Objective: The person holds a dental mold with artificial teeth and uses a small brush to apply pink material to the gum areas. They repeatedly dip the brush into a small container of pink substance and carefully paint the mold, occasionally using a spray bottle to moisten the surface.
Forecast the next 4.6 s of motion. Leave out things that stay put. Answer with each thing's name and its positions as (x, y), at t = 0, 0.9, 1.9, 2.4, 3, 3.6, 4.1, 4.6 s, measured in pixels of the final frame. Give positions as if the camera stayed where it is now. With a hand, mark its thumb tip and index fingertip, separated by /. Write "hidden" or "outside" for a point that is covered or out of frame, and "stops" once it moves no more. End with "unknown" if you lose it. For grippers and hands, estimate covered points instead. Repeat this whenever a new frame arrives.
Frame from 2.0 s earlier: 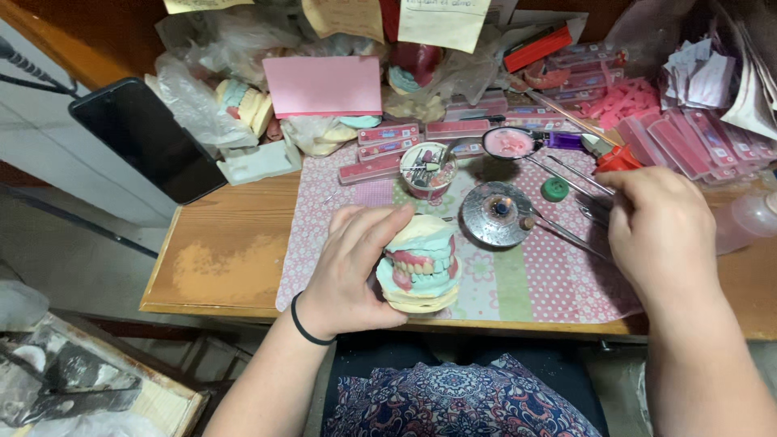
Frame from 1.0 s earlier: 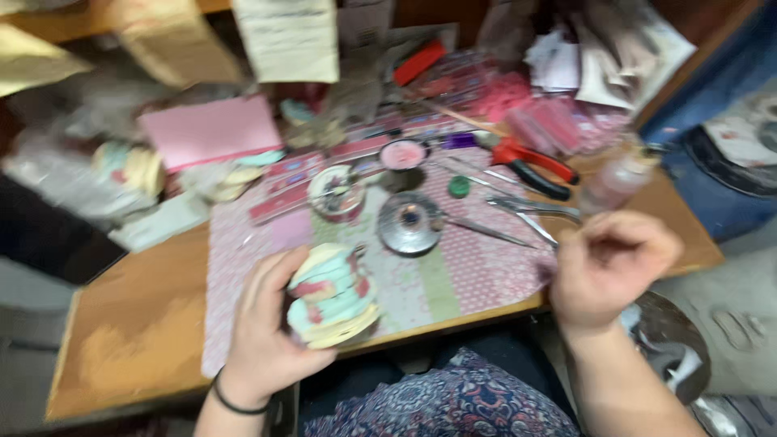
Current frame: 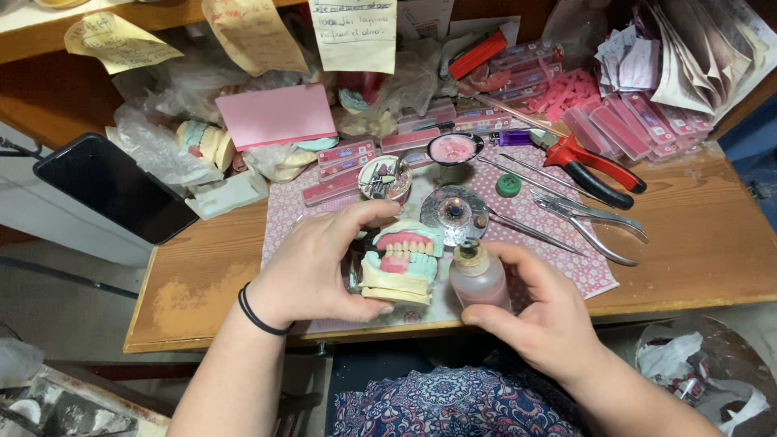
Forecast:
plastic torch bottle with pink liquid: (478, 282) (475, 284) (465, 302) (465, 304) (646, 222) (696, 195) stops
long double-ended metal wax carver: (528, 181) (528, 181) (528, 181) (528, 181) (528, 181) (528, 181) (525, 174) (552, 246)
left hand: (385, 307)/(393, 213) (383, 312)/(391, 214) (398, 314)/(376, 218) (405, 312)/(377, 218) (408, 320)/(371, 242) (416, 314)/(362, 247) (403, 311)/(364, 249) (407, 303)/(368, 245)
right hand: (467, 315)/(481, 249) (468, 317)/(473, 251) (455, 340)/(463, 270) (452, 343)/(463, 270) (628, 241)/(683, 198) (726, 204)/(752, 210) (563, 184)/(556, 176) (501, 252)/(512, 244)

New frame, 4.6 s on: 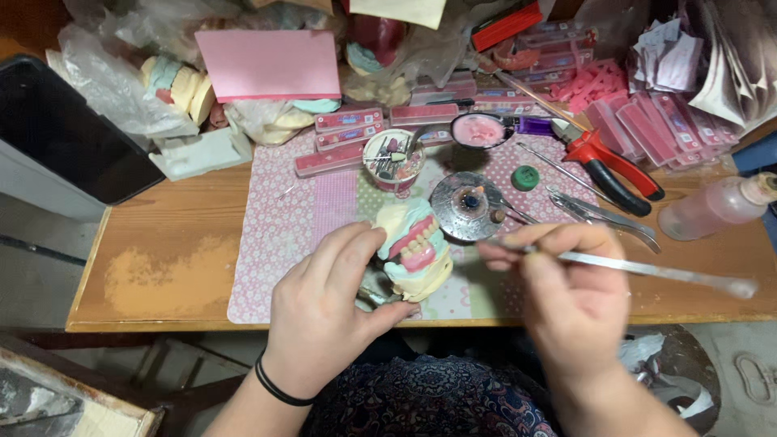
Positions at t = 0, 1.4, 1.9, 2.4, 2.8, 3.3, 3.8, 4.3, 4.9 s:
long double-ended metal wax carver: (613, 263) (510, 320) (517, 307) (494, 327) (488, 327) (467, 336) (468, 338) (448, 352) (527, 285)
right hand: (533, 257)/(548, 251) (450, 283)/(462, 282) (462, 273)/(482, 272) (444, 286)/(456, 283) (443, 289)/(455, 290) (432, 289)/(445, 290) (441, 286)/(458, 290) (426, 291)/(437, 294) (497, 251)/(519, 258)

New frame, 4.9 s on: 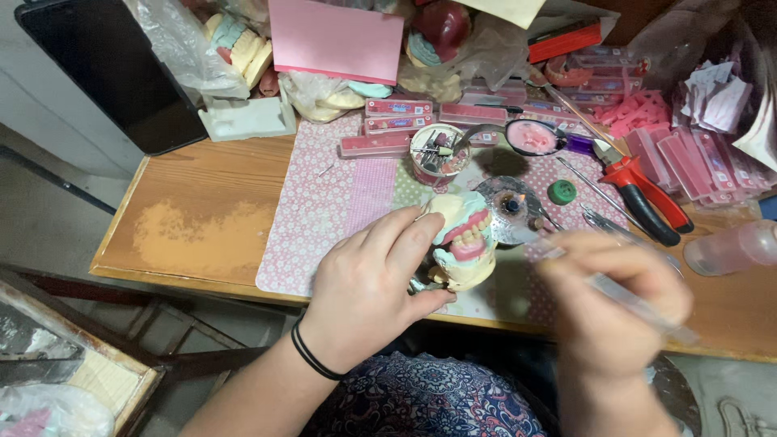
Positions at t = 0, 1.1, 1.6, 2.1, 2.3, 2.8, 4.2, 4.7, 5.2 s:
dental mold with teeth on a hinged metal articulator: (461, 240) (459, 241) (460, 242) (445, 245) (409, 215) (302, 162) (428, 223) (396, 228) (376, 253)
long double-ended metal wax carver: (613, 289) (635, 56) (673, 71) (599, 197) (600, 194) (600, 200) stops
left hand: (447, 303)/(436, 221) (445, 298)/(435, 222) (444, 297)/(434, 222) (439, 294)/(408, 213) (417, 276)/(358, 184) (341, 242)/(203, 128) (396, 204)/(432, 130) (381, 185)/(369, 134) (381, 292)/(418, 184)
right hand: (546, 259)/(570, 268) (563, 106)/(593, 92) (605, 83)/(638, 81) (612, 208)/(621, 208) (635, 207)/(629, 184) (333, 315)/(389, 218) (427, 290)/(446, 190) (424, 298)/(439, 195) (445, 290)/(451, 204)

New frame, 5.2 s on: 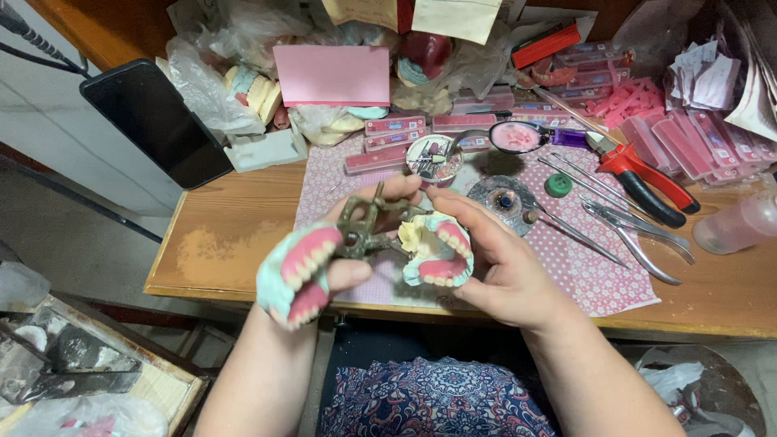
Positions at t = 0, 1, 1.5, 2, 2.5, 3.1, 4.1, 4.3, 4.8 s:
dental mold with teeth on a hinged metal articulator: (370, 249) (401, 227) (419, 219) (428, 220) (428, 222) (426, 227) (431, 231) (425, 230) (424, 235)
metal wax spatula: (582, 239) (567, 229) (577, 217) (594, 209) (601, 165) (590, 168) (574, 206) stops
left hand: (369, 277)/(401, 187) (415, 235)/(391, 187) (429, 226)/(397, 187) (440, 232)/(408, 194) (437, 235)/(408, 195) (436, 235)/(407, 197) stops
right hand: (438, 279)/(436, 203) (586, 250)/(582, 250) (608, 242)/(575, 223) (580, 204)/(559, 191) (607, 162)/(595, 158) (587, 164)/(581, 159) (590, 201)/(578, 199) stops

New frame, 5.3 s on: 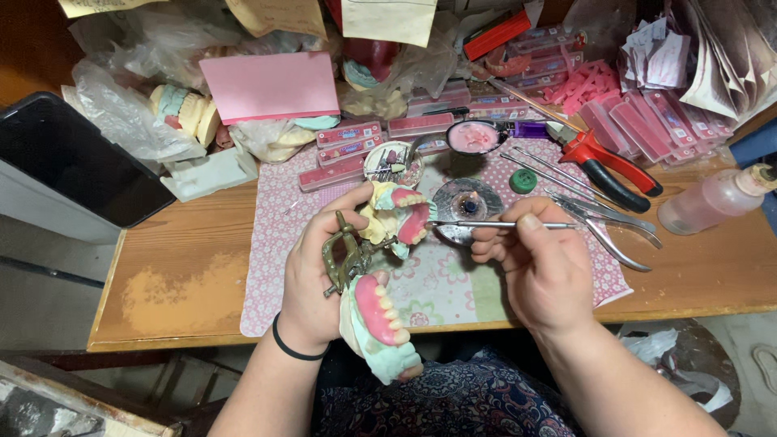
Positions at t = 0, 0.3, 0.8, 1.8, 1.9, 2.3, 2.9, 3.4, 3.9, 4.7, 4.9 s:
metal wax spatula: (504, 225) (508, 237) (533, 229) (554, 166) (555, 165) (551, 158) (545, 162) (537, 205) (533, 217) (505, 241) (503, 239)
right hand: (524, 218)/(510, 218) (515, 239)/(504, 232) (540, 230)/(530, 228) (556, 160)/(547, 157) (557, 161)/(549, 155) (560, 153)/(548, 149) (565, 155)/(543, 154) (558, 203)/(543, 201) (549, 213)/(534, 212) (519, 243)/(499, 234) (519, 241)/(498, 230)

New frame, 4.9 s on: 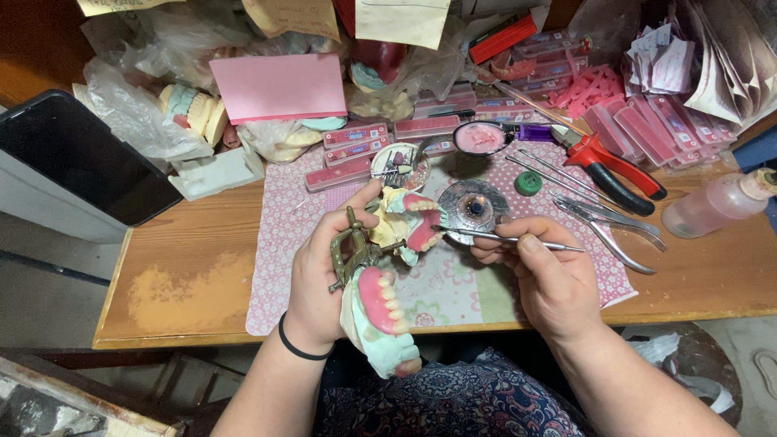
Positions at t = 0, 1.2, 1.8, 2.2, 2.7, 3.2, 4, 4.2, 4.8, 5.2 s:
metal wax spatula: (507, 239) (500, 277) (559, 160) (553, 161) (549, 158) (538, 208) (513, 226) (510, 244) (504, 260) (496, 258)
right hand: (524, 241)/(503, 230) (502, 288)/(486, 270) (565, 158)/(552, 150) (559, 160)/(543, 151) (559, 157)/(541, 151) (562, 204)/(545, 200) (529, 223)/(511, 220) (517, 246)/(499, 239) (510, 267)/(489, 254) (499, 266)/(480, 251)

